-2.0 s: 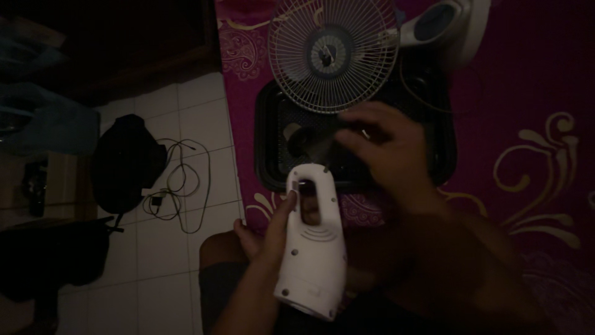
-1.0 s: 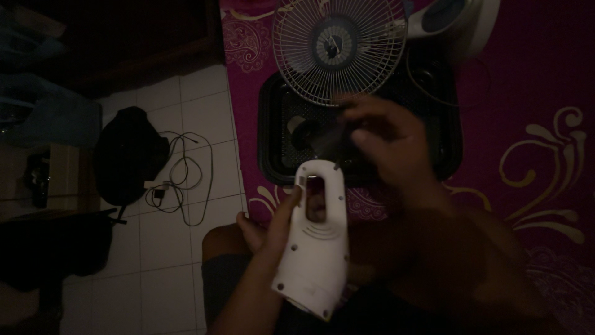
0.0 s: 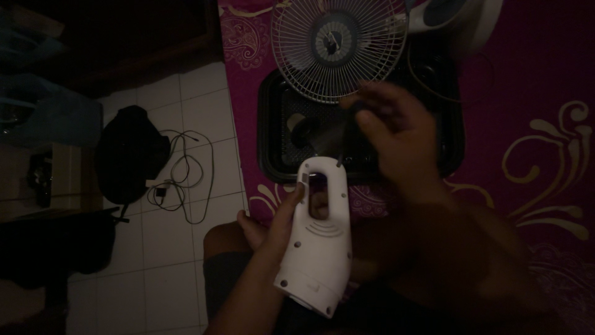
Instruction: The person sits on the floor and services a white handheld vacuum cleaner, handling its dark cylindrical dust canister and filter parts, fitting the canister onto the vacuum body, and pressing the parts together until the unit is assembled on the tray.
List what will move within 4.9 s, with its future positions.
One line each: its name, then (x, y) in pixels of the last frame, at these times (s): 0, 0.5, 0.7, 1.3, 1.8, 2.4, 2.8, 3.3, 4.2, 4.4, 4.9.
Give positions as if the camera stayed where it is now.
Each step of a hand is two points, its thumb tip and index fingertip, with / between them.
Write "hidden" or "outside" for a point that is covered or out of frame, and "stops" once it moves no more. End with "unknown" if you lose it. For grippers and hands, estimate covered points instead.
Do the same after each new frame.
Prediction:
white handheld vacuum body: (317, 237) (319, 238) (319, 238) (319, 237) (319, 236) (319, 232) (318, 228) (315, 226) (247, 190) (242, 189) (234, 193)
dark-handled screwdriver: (348, 133) (351, 136) (348, 136) (347, 137) (346, 135) (344, 134) (344, 128) (352, 123) (395, 114) (395, 112) (417, 110)
left hand: (301, 184)/(331, 197) (302, 185)/(332, 195) (301, 182)/(333, 192) (301, 185)/(330, 192) (298, 186)/(329, 190) (295, 185)/(322, 188) (292, 184)/(319, 186) (293, 184)/(318, 187) (201, 186)/(245, 157) (203, 185)/(237, 161) (198, 192)/(228, 167)
right hand: (359, 121)/(358, 97) (361, 125)/(354, 108) (355, 123)/(353, 104) (355, 131)/(349, 109) (349, 131)/(351, 104) (351, 132)/(347, 107) (358, 115)/(356, 84) (367, 116)/(362, 90) (396, 123)/(397, 110) (402, 118)/(403, 105) (412, 115)/(421, 98)

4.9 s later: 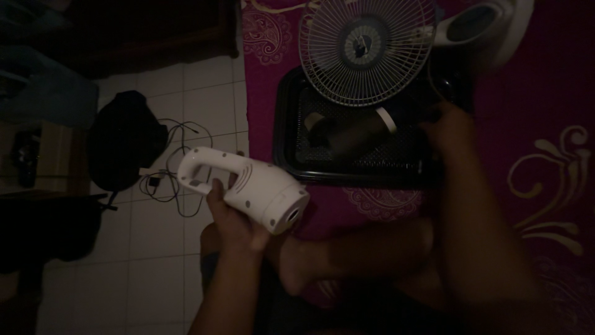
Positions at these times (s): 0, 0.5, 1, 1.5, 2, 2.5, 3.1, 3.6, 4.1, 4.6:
white handheld vacuum body: (247, 185) (253, 187) (292, 184) (265, 192) (244, 186) (294, 197) (278, 188) (297, 190) (275, 169) (287, 204)
dark cylindrical dust canister: (360, 133) (360, 133) (360, 133) (352, 137) (355, 129) (361, 151) (351, 151) (376, 157) (364, 143) (366, 142)
small dark vacuum filter: (319, 128) (320, 129) (316, 138) (290, 151) (307, 137) hidden hidden hidden hidden hidden
dark-handled screwdriver: (428, 121) (417, 145) (417, 145) (417, 145) (417, 145) (417, 145) (417, 145) (417, 145) (417, 145) hidden
left hand: (213, 181)/(243, 159) (236, 181)/(256, 170) (303, 195)/(297, 155) (258, 193)/(277, 160) (233, 184)/(282, 138) (312, 218)/(308, 149) (291, 202)/(289, 144) (316, 229)/(314, 174) (292, 198)/(284, 122) (279, 205)/(305, 166)
right hand: (422, 125)/(431, 110) (325, 147)/(322, 125) (330, 131)/(345, 123) (356, 161)/(337, 118) (338, 165)/(349, 89) (333, 179)/(343, 110) (342, 186)/(348, 106) (334, 181)/(356, 105) (334, 188)/(375, 112) (379, 150)/(378, 101)

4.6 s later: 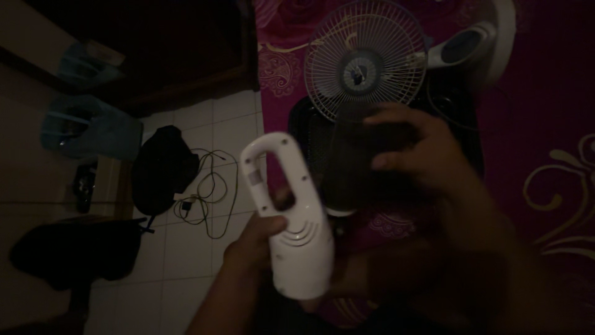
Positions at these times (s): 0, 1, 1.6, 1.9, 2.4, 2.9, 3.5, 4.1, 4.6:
white handheld vacuum body: (293, 219) (286, 226) (289, 230) (288, 230) (286, 233) (292, 230) (287, 221) (182, 131) (200, 140)
dark cylindrical dust canister: (358, 160) (357, 162) (360, 176) (360, 180) (359, 188) (364, 183) (358, 168) (356, 125) (342, 147)
left hand: (283, 219)/(310, 184) (272, 215)/(320, 195) (272, 216)/(322, 197) (274, 218)/(321, 199) (269, 226)/(316, 211) (275, 214)/(326, 198) (266, 209)/(317, 196) (172, 129)/(193, 110) (251, 141)/(223, 126)
right hand: (375, 167)/(371, 123) (379, 155)/(390, 129) (408, 145)/(383, 138) (397, 156)/(375, 149) (400, 165)/(376, 166) (403, 154)/(393, 155) (382, 183)/(395, 95) (373, 160)/(372, 94) (352, 172)/(347, 116)

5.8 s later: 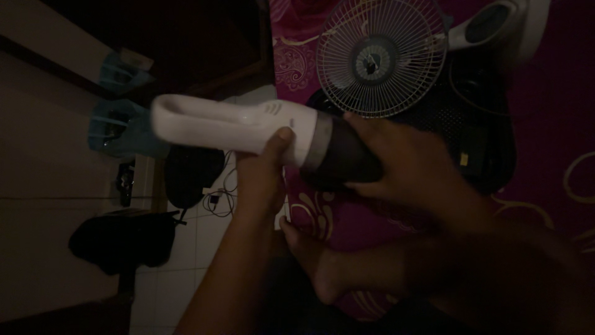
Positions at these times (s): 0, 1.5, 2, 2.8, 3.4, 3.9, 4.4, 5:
white handheld vacuum body: (242, 128) (341, 143) (307, 187) stops
dark cylindrical dust canister: (351, 151) (417, 134) hidden hidden (403, 154) stops
left hand: (285, 132)/(266, 117) (327, 146)/(321, 163) (383, 131)/(372, 68) (329, 59)/(369, 53) (343, 125)/(356, 109) (328, 169)/(342, 145) (327, 172)/(340, 143) (321, 172)/(334, 146)
right hand: (352, 189)/(349, 112) (416, 151)/(414, 117) (352, 133)/(377, 57) (333, 67)/(321, 52) (411, 133)/(384, 109) (430, 187)/(411, 146) (321, 275)/(303, 231) (306, 279)/(277, 252)

